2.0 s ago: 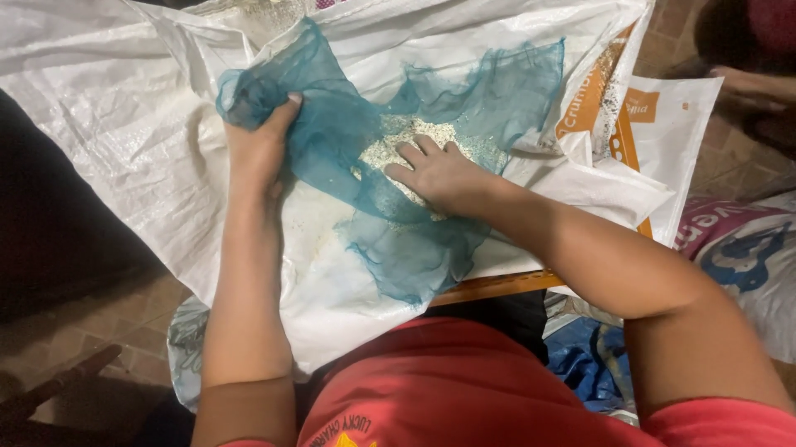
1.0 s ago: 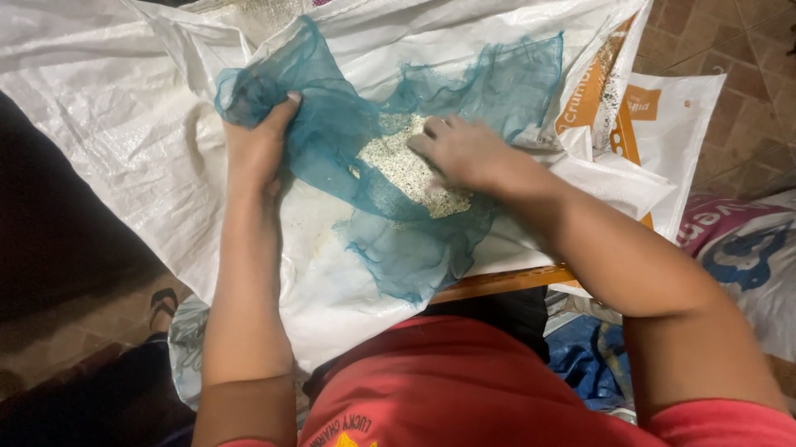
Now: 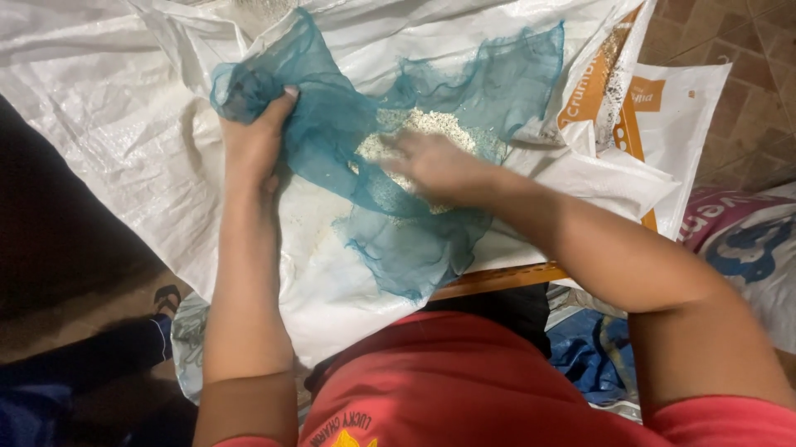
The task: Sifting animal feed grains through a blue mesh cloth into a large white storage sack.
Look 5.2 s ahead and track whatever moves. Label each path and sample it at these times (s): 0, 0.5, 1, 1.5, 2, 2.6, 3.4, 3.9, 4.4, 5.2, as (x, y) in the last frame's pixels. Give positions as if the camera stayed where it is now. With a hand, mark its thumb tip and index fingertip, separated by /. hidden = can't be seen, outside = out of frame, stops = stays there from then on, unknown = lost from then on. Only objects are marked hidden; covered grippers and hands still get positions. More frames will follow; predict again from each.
right hand: (396, 165)/(377, 144) (411, 143)/(411, 149) (420, 181)/(370, 155) (424, 144)/(412, 149) (438, 134)/(409, 131) (424, 166)/(415, 176) (435, 121)/(438, 131) (417, 140)/(408, 132) (398, 168)/(386, 159) (397, 147)/(417, 133)

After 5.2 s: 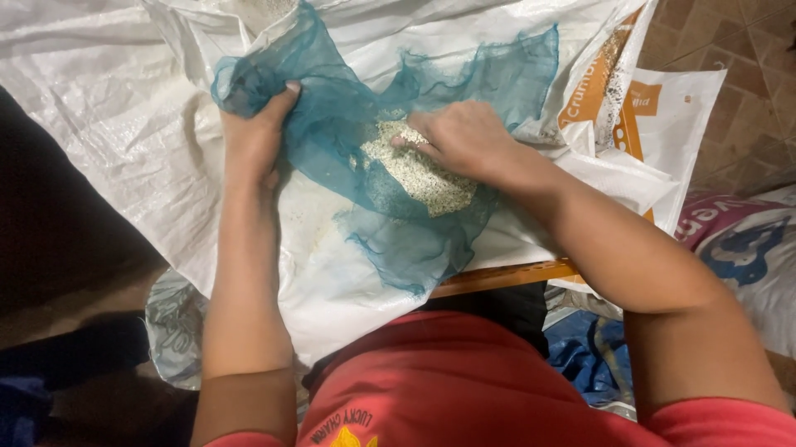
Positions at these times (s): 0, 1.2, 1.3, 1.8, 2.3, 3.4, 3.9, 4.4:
left hand: (297, 81)/(284, 72) (304, 71)/(257, 64) (304, 73)/(261, 64) (308, 76)/(263, 65) (311, 75)/(267, 66) (311, 70)/(263, 68) (310, 70)/(261, 65) (312, 67)/(259, 62)
right hand: (399, 146)/(418, 133) (409, 157)/(408, 149) (406, 158)/(407, 154) (420, 154)/(409, 143) (403, 181)/(380, 144) (409, 172)/(407, 164) (405, 173)/(410, 160) (395, 157)/(412, 147)

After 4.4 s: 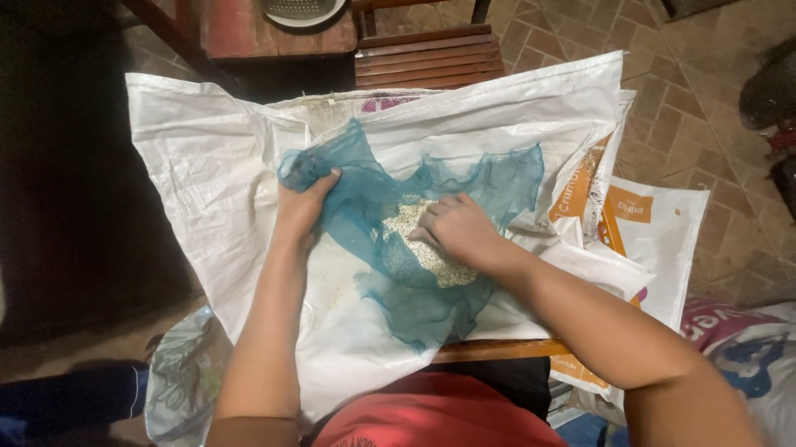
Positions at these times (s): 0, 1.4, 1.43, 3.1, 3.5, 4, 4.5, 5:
right hand: (411, 235)/(425, 227) (420, 239)/(421, 231) (419, 239)/(422, 232) (431, 248)/(433, 234) (422, 228)/(429, 224) (413, 232)/(436, 234) (427, 236)/(431, 232) (425, 235)/(429, 231)

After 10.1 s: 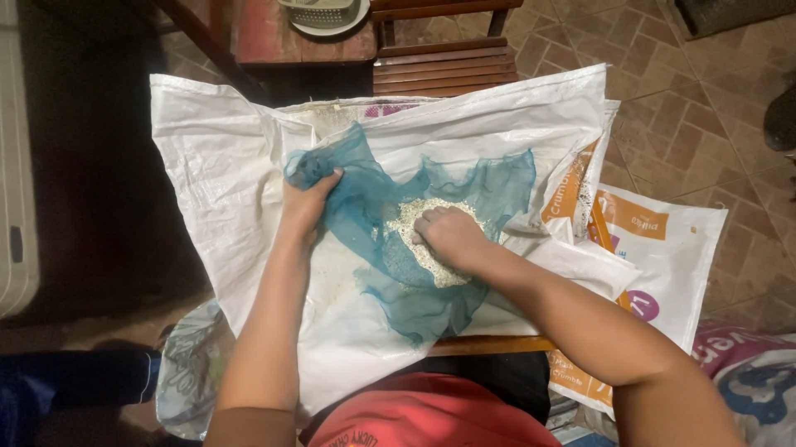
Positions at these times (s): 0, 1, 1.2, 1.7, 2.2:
left hand: (356, 163)/(318, 157) (359, 163)/(316, 156) (356, 167)/(319, 158) (353, 167)/(316, 159) (340, 172)/(330, 163)
right hand: (411, 240)/(424, 234) (407, 254)/(405, 226) (439, 279)/(405, 242) (434, 236)/(424, 231) (421, 235)/(426, 221)

